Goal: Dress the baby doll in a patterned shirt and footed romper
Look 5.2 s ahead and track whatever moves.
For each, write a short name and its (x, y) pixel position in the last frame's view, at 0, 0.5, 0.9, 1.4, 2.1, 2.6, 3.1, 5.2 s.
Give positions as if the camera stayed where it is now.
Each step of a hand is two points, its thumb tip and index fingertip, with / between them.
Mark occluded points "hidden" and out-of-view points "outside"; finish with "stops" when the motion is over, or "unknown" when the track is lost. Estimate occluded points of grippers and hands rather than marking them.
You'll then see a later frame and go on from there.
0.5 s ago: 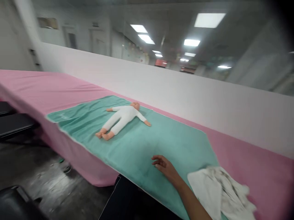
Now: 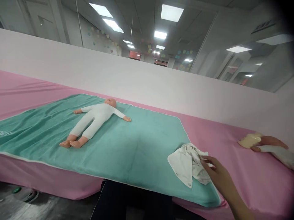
white patterned baby shirt: (182, 164) (183, 165) (178, 157) (128, 170) (118, 173) (118, 165) (90, 167) (161, 209)
white patterned footed pants: (198, 160) (197, 165) (191, 149) (187, 149) (182, 149) stops
right hand: (202, 161)/(203, 158) (193, 150)/(195, 153) (203, 144)/(203, 148) unknown

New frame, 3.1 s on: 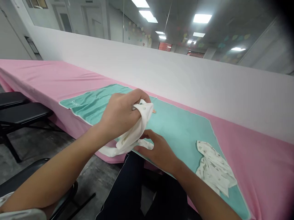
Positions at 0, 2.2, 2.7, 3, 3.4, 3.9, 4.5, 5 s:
white patterned baby shirt: (136, 131) (191, 175) (177, 147) (161, 159) (161, 140) (171, 146) (168, 128) (162, 127)
left hand: (139, 107)/(146, 105) (182, 130)/(181, 118) (160, 126)/(157, 129) (162, 127)/(163, 128) (139, 119)/(136, 120) (145, 114)/(143, 114) (155, 116)/(153, 113) (152, 119)/(148, 117)
right hand: (138, 147)/(139, 137) (179, 129)/(178, 134) (212, 130)/(211, 132) (172, 136)/(170, 137) (186, 139)/(191, 145) (202, 141)/(205, 146) (183, 125)/(185, 125) (162, 129)/(163, 125)

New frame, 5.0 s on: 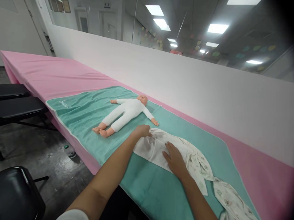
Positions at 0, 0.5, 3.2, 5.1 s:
baby doll: (131, 108) (131, 108) (183, 159) (189, 156)
white patterned baby shirt: (165, 150) (168, 148) (155, 144) (164, 139)
left hand: (153, 134)/(148, 131) (146, 126)/(148, 124) (182, 173)/(178, 158) (182, 152)/(183, 152)
right hand: (165, 152)/(166, 144) (158, 159)/(157, 148) (199, 162)/(192, 155) (170, 134)/(169, 133)

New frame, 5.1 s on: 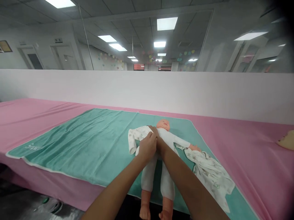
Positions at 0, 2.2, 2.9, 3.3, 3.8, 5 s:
baby doll: (164, 141) (151, 144) (150, 143) (145, 138) (141, 134) (143, 134)
white patterned baby shirt: (142, 136) (145, 141) (144, 142) (138, 138) (132, 134) (162, 144)
left hand: (154, 138)/(155, 138) (141, 145)/(140, 150) (122, 135)/(123, 134) (133, 131)/(136, 127) (162, 132)/(164, 131) (167, 135)/(167, 131)
right hand: (146, 131)/(146, 131) (158, 142)/(158, 137) (157, 142)/(158, 136) (155, 138)/(157, 133) (160, 143)/(160, 138) (168, 135)/(167, 128)

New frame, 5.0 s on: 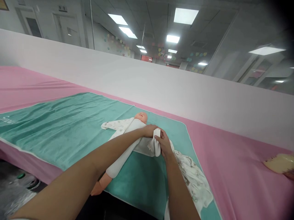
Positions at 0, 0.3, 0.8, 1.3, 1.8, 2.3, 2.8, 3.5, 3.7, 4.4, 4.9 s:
baby doll: (132, 130) (131, 137) stops
white patterned baby shirt: (149, 144) (142, 134) (134, 134) (131, 134) (135, 139) (134, 138) (134, 137) (134, 134) stops
white patterned footed pants: (194, 180) (194, 180) (194, 180) (194, 180) (194, 180) (194, 180) (194, 180) (194, 180) (187, 192) outside outside
left hand: (157, 135)/(158, 131) (142, 119)/(144, 120) (121, 133)/(121, 132) (122, 137)/(118, 140) (135, 124)/(140, 123) (137, 119)/(139, 123) (136, 119)/(136, 120) (119, 146)/(124, 145) (130, 197)/(140, 195) outside unknown
right hand: (157, 135)/(158, 128) (147, 141)/(144, 132) (145, 138)/(146, 134) (137, 127)/(138, 122) (141, 126)/(140, 122) (139, 122)/(141, 125) (141, 119)/(141, 122) (179, 193)/(183, 185) (188, 182)/(192, 174) outside unknown

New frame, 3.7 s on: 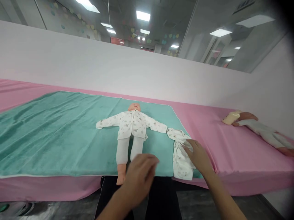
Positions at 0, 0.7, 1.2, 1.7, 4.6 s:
white patterned footed pants: (183, 154) outside outside outside outside
left hand: (154, 168)/(160, 163) outside unknown
right hand: (184, 146)/(186, 141) outside outside unknown

